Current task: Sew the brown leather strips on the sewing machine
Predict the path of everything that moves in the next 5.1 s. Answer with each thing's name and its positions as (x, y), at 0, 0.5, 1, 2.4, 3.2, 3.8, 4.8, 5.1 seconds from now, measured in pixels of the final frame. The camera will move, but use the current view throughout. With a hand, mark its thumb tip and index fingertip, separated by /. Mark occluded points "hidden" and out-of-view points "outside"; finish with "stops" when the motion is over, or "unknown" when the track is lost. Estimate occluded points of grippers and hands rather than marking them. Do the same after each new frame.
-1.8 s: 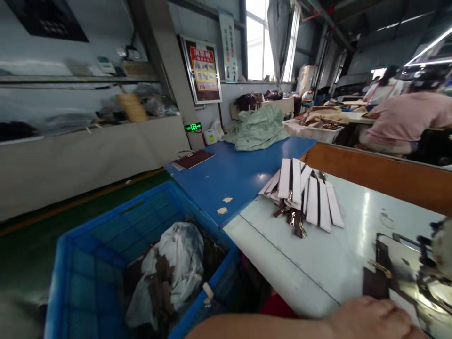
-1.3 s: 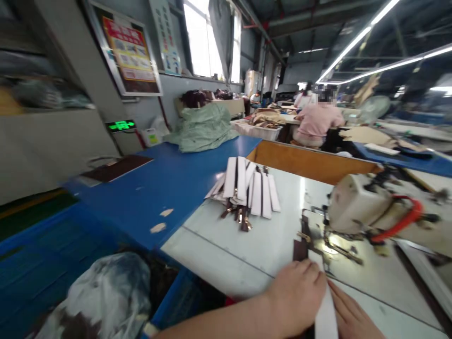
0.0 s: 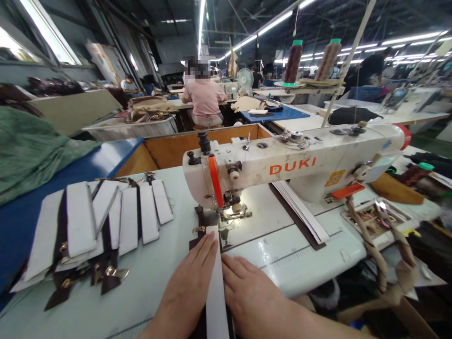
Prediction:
brown zipper with white-backed leather strip: (215, 284) (216, 280) (216, 279) (216, 288) (223, 266) (222, 261) stops
left hand: (204, 267)/(219, 244) (205, 267)/(217, 244) (203, 268)/(219, 244) (211, 263)/(222, 245) (217, 238)/(226, 225) (222, 276)/(229, 251) (220, 334)/(241, 313) (221, 334)/(243, 313)
right hand: (219, 316)/(211, 280) (219, 318)/(212, 281) (224, 304)/(210, 283) (219, 276)/(227, 276) (223, 250)/(229, 253) (242, 268)/(230, 261) (255, 307)/(244, 304) (255, 309)/(243, 305)

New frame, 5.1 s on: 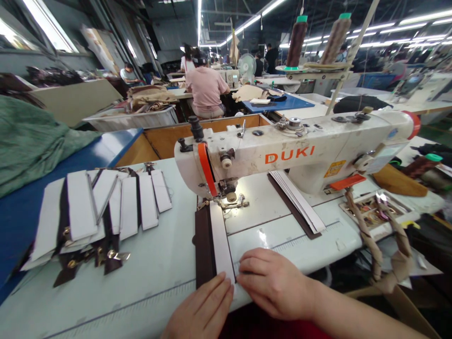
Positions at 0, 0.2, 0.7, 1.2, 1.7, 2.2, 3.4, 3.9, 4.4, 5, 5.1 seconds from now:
brown zipper with white-backed leather strip: (215, 245) (215, 246) (215, 247) (212, 248) (209, 246) (210, 242) (215, 204) (184, 238) outside (188, 269) (190, 265)
left hand: (213, 313)/(236, 296) (216, 314)/(235, 297) (213, 318)/(236, 297) (220, 316)/(234, 298) (214, 306)/(228, 292) (214, 293)/(226, 285) (205, 209)/(217, 206) (188, 294)/(210, 274) outside (186, 219)/(183, 204) (184, 224)/(183, 206)
right hand: (247, 292)/(236, 288) (248, 291)/(236, 289) (248, 290)/(236, 288) (247, 291)/(233, 289) (242, 296)/(235, 294) (237, 288)/(234, 288) (224, 217)/(222, 219) (223, 245)/(225, 259) (217, 330)/(213, 319) (202, 283)/(197, 258) (199, 282)/(196, 256)

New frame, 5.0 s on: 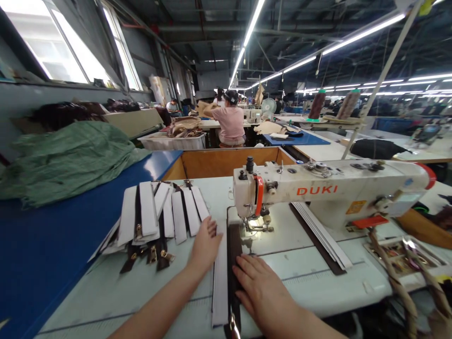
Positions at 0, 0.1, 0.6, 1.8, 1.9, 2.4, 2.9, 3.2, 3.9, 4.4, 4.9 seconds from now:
brown zipper with white-backed leather strip: (228, 275) (229, 273) (232, 253) (233, 238) (233, 238) (225, 266) (224, 268) (229, 286) (235, 286) (236, 281) (235, 276)
white-backed brown leather strip: hidden hidden (313, 223) (243, 274) (224, 254) (230, 254) (229, 257) (233, 287) (243, 285) (243, 280) (243, 276)
left hand: (223, 232)/(220, 218) (222, 235)/(222, 220) (233, 252)/(239, 236) unknown
right hand: (235, 294)/(230, 269) (234, 292)/(230, 267) (325, 235)/(323, 231) (270, 273)/(260, 269) (262, 261)/(251, 249) (245, 291)/(238, 261) (238, 260)/(233, 254) (242, 289)/(234, 271) (249, 314)/(240, 287) stops

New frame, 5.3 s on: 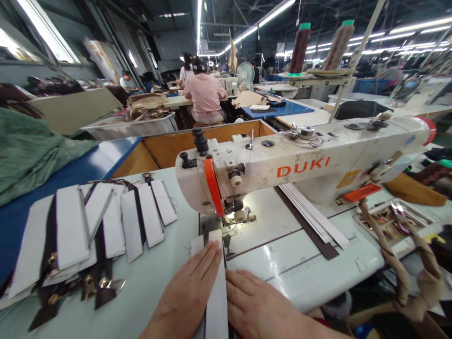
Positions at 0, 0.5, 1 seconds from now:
right hand: (222, 330)/(214, 300) (225, 322)/(216, 303) (220, 334)/(215, 303)

